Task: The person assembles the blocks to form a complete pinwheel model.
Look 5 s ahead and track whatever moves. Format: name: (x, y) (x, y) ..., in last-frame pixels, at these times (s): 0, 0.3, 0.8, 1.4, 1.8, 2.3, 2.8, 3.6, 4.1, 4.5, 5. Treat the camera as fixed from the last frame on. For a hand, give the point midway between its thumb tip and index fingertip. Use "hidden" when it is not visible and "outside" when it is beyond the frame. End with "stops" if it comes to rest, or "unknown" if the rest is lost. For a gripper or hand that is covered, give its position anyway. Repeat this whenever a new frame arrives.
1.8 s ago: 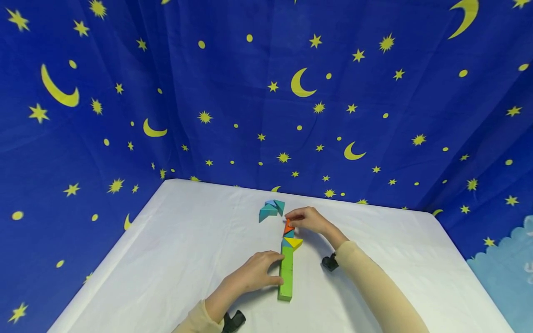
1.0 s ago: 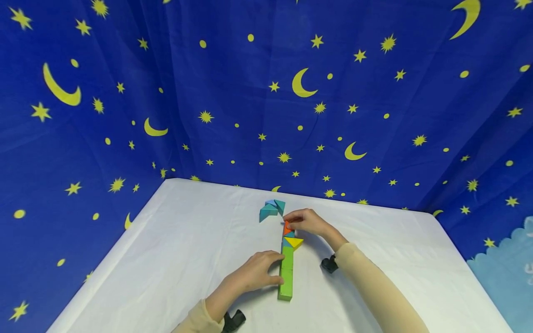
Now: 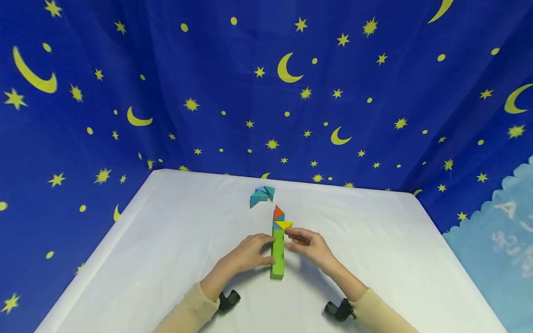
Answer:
small teal-blue triangular block: (253, 201) (253, 201) (253, 201) (254, 198) (254, 196) (255, 197) (253, 200) (248, 203) (251, 205) (258, 209) (268, 216)
left hand: (274, 250) (274, 250) (274, 249) (257, 208) (251, 197) (250, 199) (249, 200) (244, 203) (247, 205) (255, 209) (264, 214)
right hand: (284, 237) (281, 246) stops

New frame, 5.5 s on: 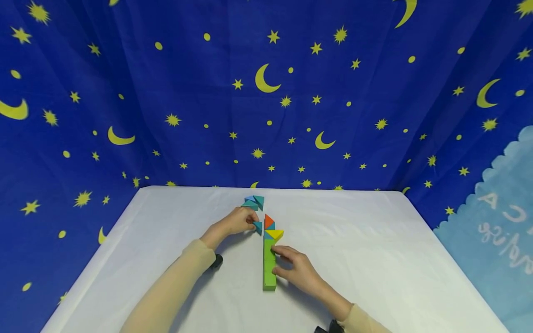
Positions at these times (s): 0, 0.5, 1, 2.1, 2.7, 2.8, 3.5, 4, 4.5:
large teal triangular block: (250, 204) (250, 204) (250, 204) (250, 204) (251, 204) (251, 204) (249, 200) (243, 205) (247, 223)
left hand: (255, 226) (257, 226) (258, 226) (245, 203) (248, 204) (249, 204) (246, 201) (241, 204) (246, 223)

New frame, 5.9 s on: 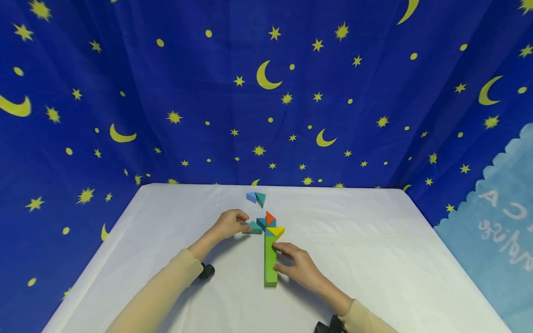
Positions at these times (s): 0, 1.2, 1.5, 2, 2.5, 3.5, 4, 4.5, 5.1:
left hand: (248, 225) (254, 226) (253, 226) (245, 203) (249, 194) (253, 198) (251, 198) (244, 195) (241, 203)

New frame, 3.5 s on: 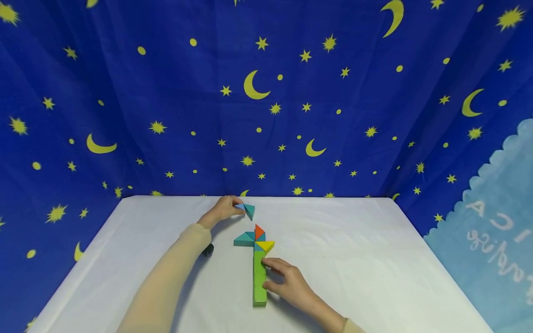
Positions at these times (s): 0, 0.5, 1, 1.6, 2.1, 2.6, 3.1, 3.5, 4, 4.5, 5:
small light blue triangular block: (241, 207) (242, 208) (233, 207) (230, 215) (228, 228) (234, 249) (236, 258) (236, 259) (235, 260) (239, 258) (244, 254)
left hand: (242, 210) (240, 211) (232, 207) (228, 217) (226, 230) (231, 249) (233, 260) (231, 261) (226, 264) (230, 264) (236, 260)

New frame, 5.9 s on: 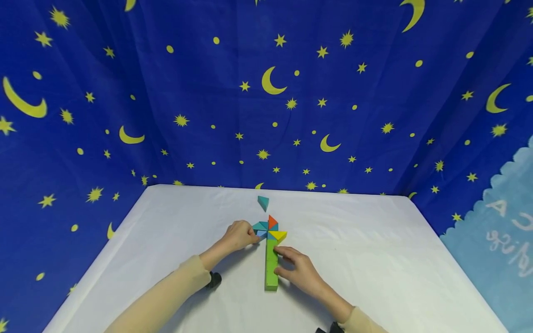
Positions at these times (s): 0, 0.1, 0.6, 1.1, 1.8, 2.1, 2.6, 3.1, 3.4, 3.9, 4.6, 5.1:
large teal triangular block: (263, 202) (263, 202) (263, 202) (263, 202) (266, 201) (265, 202) (264, 202) (258, 195) (250, 199) (241, 220) (242, 245) (244, 245)
left hand: (253, 242) (254, 242) (251, 232) (255, 198) (265, 200) (264, 202) (264, 204) (258, 194) (247, 200) (238, 222) (238, 246) (240, 248)

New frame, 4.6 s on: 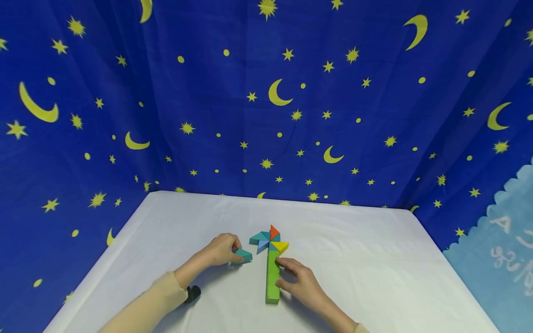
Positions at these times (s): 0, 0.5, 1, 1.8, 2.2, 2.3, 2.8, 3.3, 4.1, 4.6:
large teal triangular block: (244, 255) (245, 256) (245, 257) (248, 258) (251, 259) (253, 259) (259, 258) (261, 258) (264, 255) (265, 253)
left hand: (240, 256) (241, 259) (239, 251) (241, 260) (246, 261) (247, 262) (253, 261) (253, 262) (259, 264) (259, 260)

